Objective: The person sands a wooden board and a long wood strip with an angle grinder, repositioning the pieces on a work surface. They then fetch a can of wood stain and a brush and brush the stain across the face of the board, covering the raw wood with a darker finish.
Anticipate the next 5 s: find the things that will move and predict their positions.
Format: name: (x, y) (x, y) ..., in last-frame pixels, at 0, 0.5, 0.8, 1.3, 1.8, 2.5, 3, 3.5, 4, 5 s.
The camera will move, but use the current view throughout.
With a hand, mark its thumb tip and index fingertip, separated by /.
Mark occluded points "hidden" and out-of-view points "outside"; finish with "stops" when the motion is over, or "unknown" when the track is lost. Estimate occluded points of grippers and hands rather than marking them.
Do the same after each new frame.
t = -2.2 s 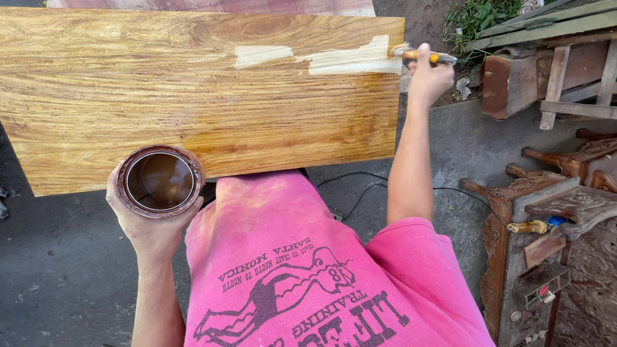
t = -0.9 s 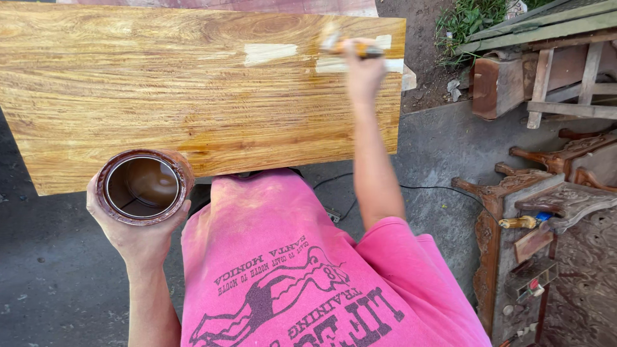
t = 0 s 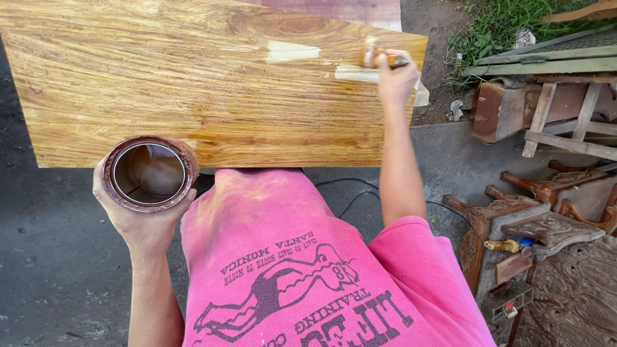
open orange can of wood stain: (149, 173) (130, 181) (119, 186) (112, 178) (187, 162) (203, 221) (190, 250) (117, 286) (24, 304) (57, 315)
paintbrush with orange handle: (384, 59) (343, 56) (253, 51) (343, 85) (378, 204) (392, 190) (382, 199) (331, 193) (322, 233) (372, 201)
left hand: (196, 190)/(109, 164) (181, 196)/(87, 174) (169, 201)/(75, 180) (158, 198)/(73, 162) (206, 197)/(163, 134) (221, 253)/(170, 202) (211, 278)/(153, 235) (146, 319)/(66, 272) (69, 323)/outside (105, 338)/outside
right hand: (380, 51)/(385, 48) (332, 46)/(337, 44) (241, 46)/(244, 44) (343, 81)/(348, 80) (387, 217)/(387, 210) (399, 200)/(400, 194) (389, 210)/(388, 202) (337, 202)/(339, 194) (332, 248)/(330, 239) (374, 191)/(374, 185)

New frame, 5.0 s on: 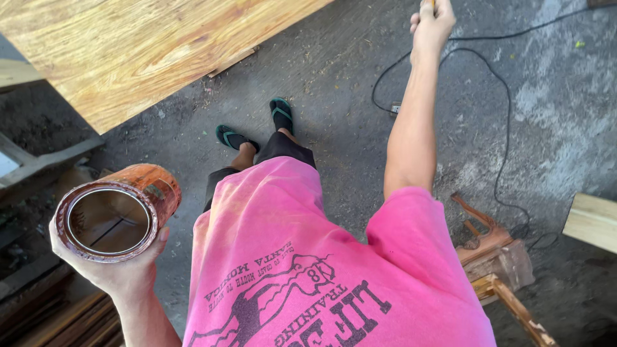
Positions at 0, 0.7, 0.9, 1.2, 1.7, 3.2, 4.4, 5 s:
open orange can of wood stain: (118, 213) (102, 226) (80, 241) (59, 268) (59, 275) (44, 287) (34, 291) (34, 285)
paintbrush with orange handle: (431, 4) (259, 84) (292, 74) (235, 97) (262, 101) (159, 142) (181, 127) (169, 134)
left hand: (173, 228)/(67, 216) (151, 242)/(53, 228) (131, 253)/(33, 242) (107, 277)/(19, 273) (103, 283)/(20, 280) (89, 288)/(8, 293) (82, 297)/outside (84, 292)/outside
right hand: outside (268, 98)/(270, 82) (289, 91)/(291, 71) (230, 107)/(235, 85) (250, 97)/(251, 80) (173, 156)/(155, 141) (189, 140)/(180, 125) (176, 142)/(173, 131)

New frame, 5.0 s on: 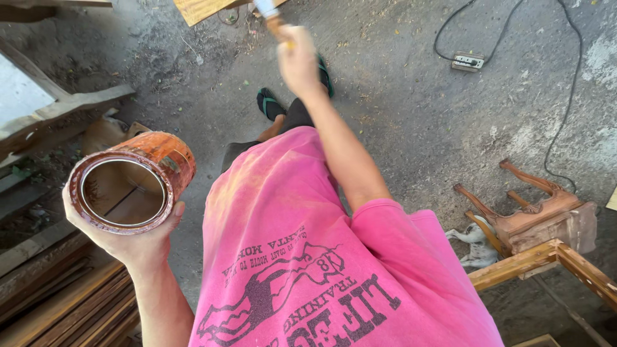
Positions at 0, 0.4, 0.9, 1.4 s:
open orange can of wood stain: (130, 183) (151, 163) (124, 165) (121, 155)
paintbrush with orange handle: (273, 20) (247, 27) (344, 17) (315, 27)
left hand: (185, 200)/(77, 185) (190, 171)/(106, 154) (173, 178)/(79, 151) (169, 172)/(76, 138)
right hand: (279, 32)/(278, 15) (250, 39)/(247, 20) (336, 38)/(342, 31) (314, 44)/(316, 33)

